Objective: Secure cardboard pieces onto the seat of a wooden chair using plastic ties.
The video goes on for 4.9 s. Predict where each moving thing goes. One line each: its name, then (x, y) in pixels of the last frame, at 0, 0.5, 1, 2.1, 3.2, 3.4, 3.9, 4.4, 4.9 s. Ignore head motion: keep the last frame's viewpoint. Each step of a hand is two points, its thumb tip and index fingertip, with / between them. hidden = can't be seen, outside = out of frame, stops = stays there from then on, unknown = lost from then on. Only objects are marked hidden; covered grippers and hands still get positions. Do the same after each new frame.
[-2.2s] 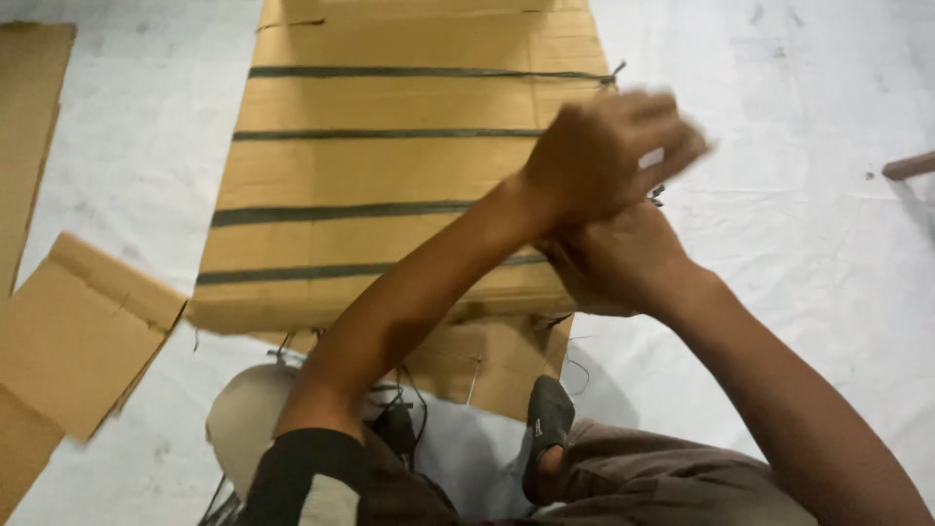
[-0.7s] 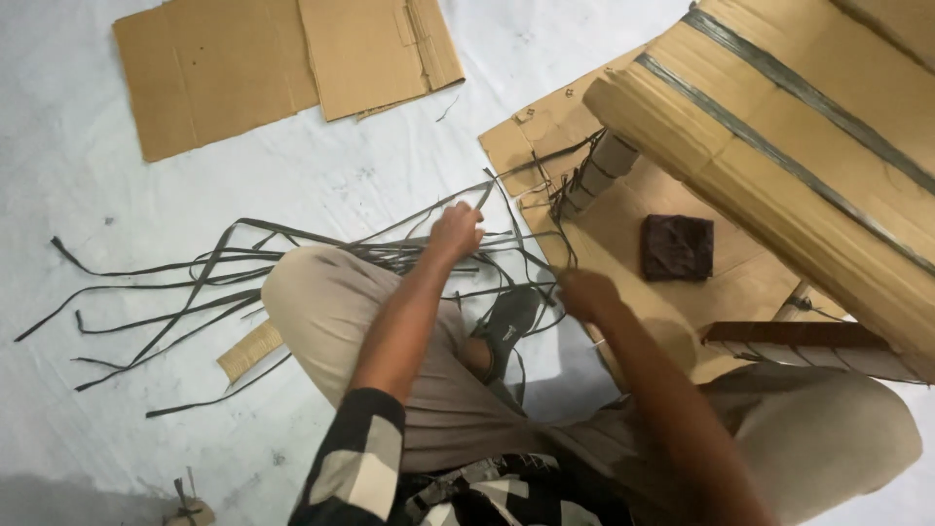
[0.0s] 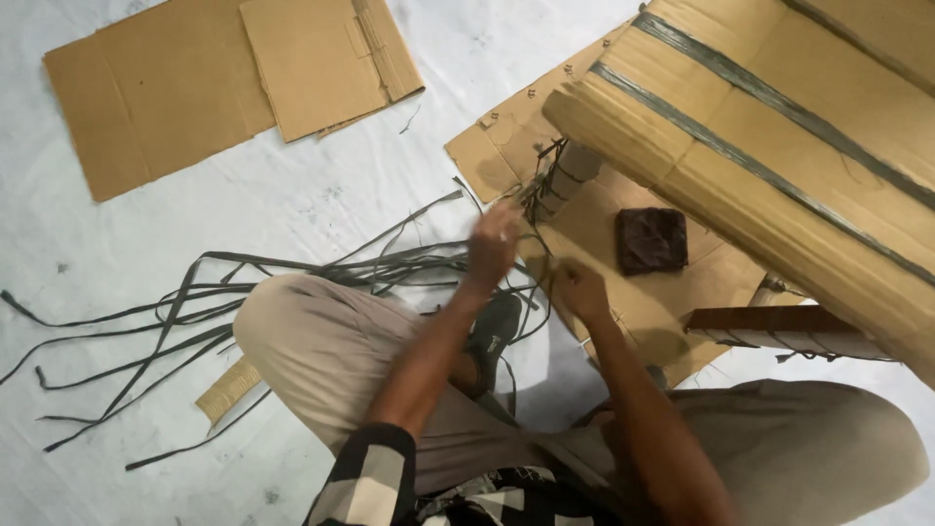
long dark plastic tie: hidden hidden hidden (477, 251) (501, 258) (509, 269) (513, 248) (536, 254) (528, 233)
short dark plastic tie: (538, 241) (554, 242) (600, 264) (557, 307) (566, 332) stops
left hand: (510, 225)/(515, 213) (596, 301)/(594, 303) (529, 254)/(533, 253) (511, 278)/(511, 274) (531, 280)/(529, 274) (529, 293)/(527, 287) (546, 221)/(549, 208) (432, 177)/(446, 177) (578, 281)/(573, 278)
right hand: (555, 267)/(556, 273) (585, 247)/(584, 248) (713, 234)/(704, 234) (575, 333)/(579, 332) (541, 277)/(542, 267) (536, 279)/(535, 270) (546, 245)/(532, 256) (651, 291)/(648, 296) (583, 218)/(584, 229)

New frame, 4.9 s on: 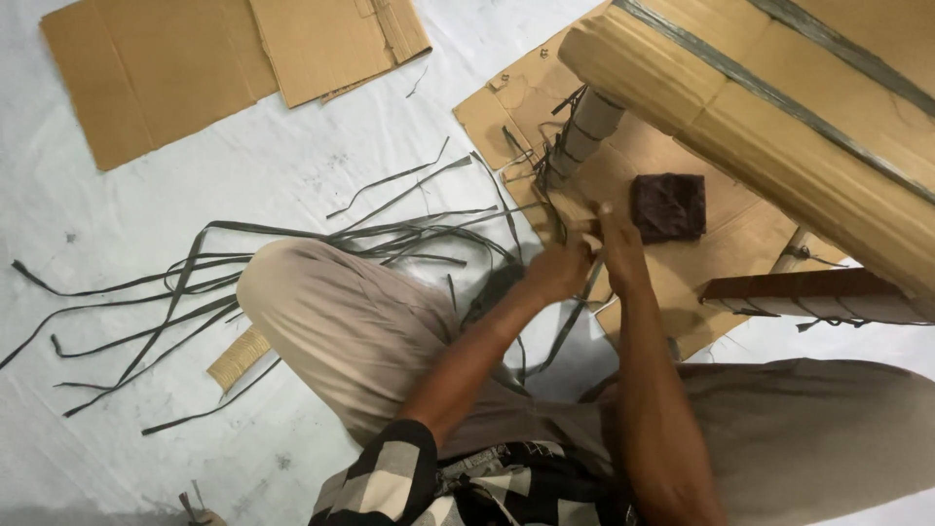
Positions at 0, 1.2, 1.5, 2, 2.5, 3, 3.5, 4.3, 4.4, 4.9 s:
long dark plastic tie: (538, 212) (587, 242) (592, 228) (562, 219) (645, 331) (654, 281) (666, 294) (592, 260) (598, 261) outside
left hand: (589, 262)/(583, 260) (555, 76)/(555, 86) (557, 35)/(560, 37) (438, 55)/(468, 62) (640, 217)/(648, 246) (750, 335)/(740, 347) (733, 339)/(721, 352) (762, 269)/(767, 272) (766, 276)/(763, 277) (647, 242)/(645, 241)
right hand: (597, 195)/(597, 207) (655, 144)/(657, 130) (656, 113)/(661, 99) (663, 180)/(662, 184) (777, 257)/(757, 256) (804, 287)/(776, 287) (827, 316)/(802, 313) outside outside outside

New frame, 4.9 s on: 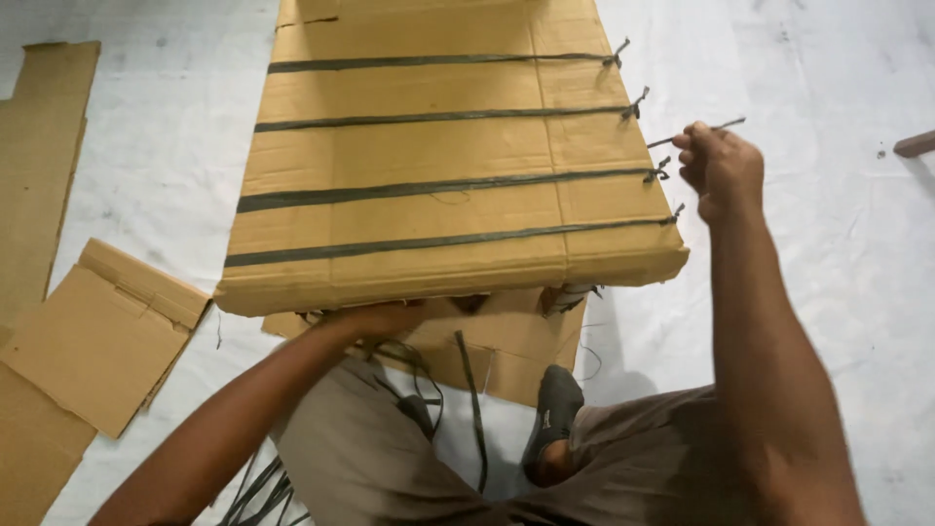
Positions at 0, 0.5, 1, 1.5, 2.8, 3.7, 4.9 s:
long dark plastic tie: (665, 142) (660, 73) (221, 94) (310, 20) (436, 13) (441, 7) outside
left hand: (422, 310)/(434, 303) (227, 315)/(234, 323) (157, 10)/outside outside outside outside outside
right hand: (701, 126)/(693, 131) (652, 79)/(645, 90) outside (556, 8)/(552, 8) outside outside outside

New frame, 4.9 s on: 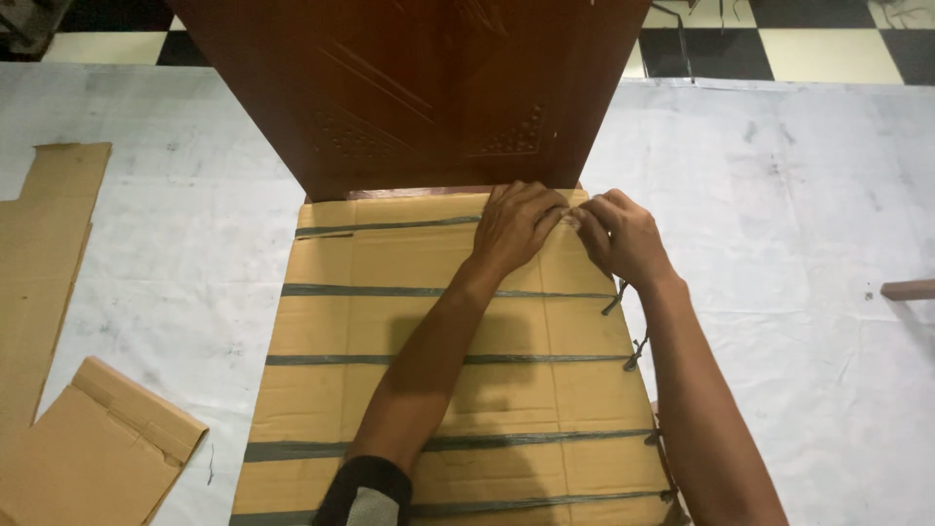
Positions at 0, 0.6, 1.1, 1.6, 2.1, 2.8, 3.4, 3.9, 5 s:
left hand: (560, 214)/(562, 211) (566, 225)/(579, 207) (566, 215)/(563, 213) (564, 217)/(555, 216) (581, 197)/(577, 199) (576, 224)/(572, 220) (579, 227)/(569, 226) (577, 226)/(569, 223) (580, 224)/(578, 218)

